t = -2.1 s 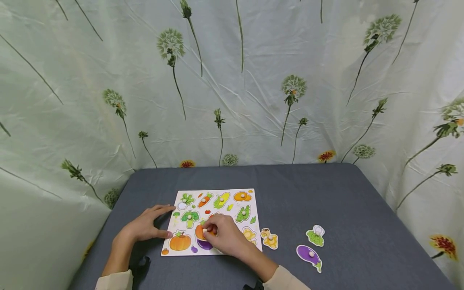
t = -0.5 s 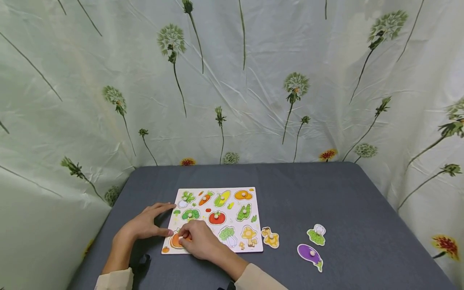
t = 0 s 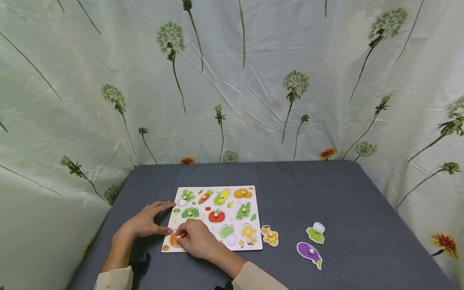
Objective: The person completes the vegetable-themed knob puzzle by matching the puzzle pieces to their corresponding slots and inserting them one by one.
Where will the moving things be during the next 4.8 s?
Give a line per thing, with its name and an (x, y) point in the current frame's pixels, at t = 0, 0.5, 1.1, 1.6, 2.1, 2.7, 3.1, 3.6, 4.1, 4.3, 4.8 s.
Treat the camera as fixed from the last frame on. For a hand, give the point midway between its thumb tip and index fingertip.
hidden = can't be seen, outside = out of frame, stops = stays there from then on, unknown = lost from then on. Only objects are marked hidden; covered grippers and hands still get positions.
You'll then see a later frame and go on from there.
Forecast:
purple eggplant puzzle piece: (309, 252) (309, 252) (309, 252) (309, 252) (309, 252) (309, 252) (309, 252) (309, 252) (308, 252) (308, 249) (293, 231)
right hand: (173, 240) (173, 240) (190, 234) (212, 230) (248, 227) (284, 238) (301, 249) (309, 255) (307, 253) (304, 249) (290, 234)

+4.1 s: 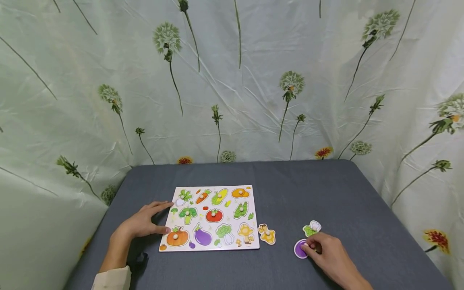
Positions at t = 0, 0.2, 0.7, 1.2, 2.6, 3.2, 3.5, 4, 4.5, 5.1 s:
purple eggplant puzzle piece: (304, 250) (304, 247) (290, 229) (269, 219) (222, 221) (205, 231) (203, 234) stops
right hand: (303, 251) (300, 247) (287, 232) (266, 223) (215, 223) (199, 233) (195, 237) (194, 238) (195, 239) (204, 229)

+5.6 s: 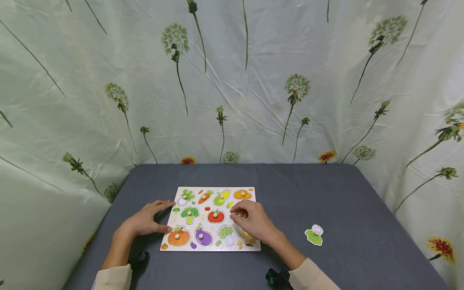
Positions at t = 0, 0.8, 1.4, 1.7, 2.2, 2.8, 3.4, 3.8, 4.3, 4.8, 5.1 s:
green and white cabbage puzzle piece: (315, 235) (315, 235) (315, 235) (315, 235) (315, 234) (314, 234) (307, 226) (299, 222) (279, 219) (267, 218) (259, 219)
right hand: (229, 217) (270, 217) (300, 221) (309, 230) (313, 235) (313, 235) (306, 230) (298, 227) (279, 224) (266, 223) (258, 224)

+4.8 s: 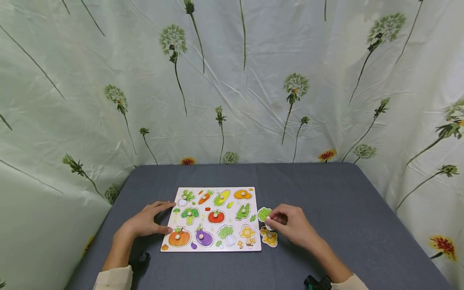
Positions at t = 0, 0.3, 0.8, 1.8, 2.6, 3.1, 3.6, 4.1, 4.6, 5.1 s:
green and white cabbage puzzle piece: (267, 217) (258, 219) (245, 223) (228, 233) stops
right hand: (266, 223) (258, 224) (244, 229) (226, 238) (224, 240) (224, 240) (231, 238) (247, 231) (263, 229) (267, 235)

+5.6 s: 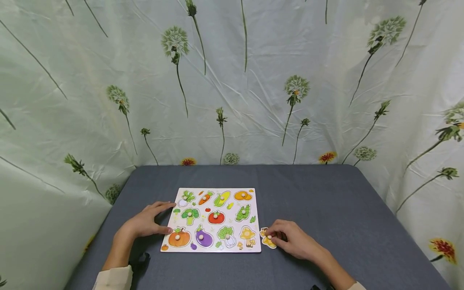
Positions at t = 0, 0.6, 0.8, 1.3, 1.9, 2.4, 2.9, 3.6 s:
yellow mushroom puzzle piece: (268, 238) (269, 237) (269, 237) (268, 229) (260, 229) (254, 231) (249, 235) (247, 236)
right hand: (266, 240) (266, 239) (268, 240) (266, 233) (259, 233) (252, 234) (247, 237) (245, 239)

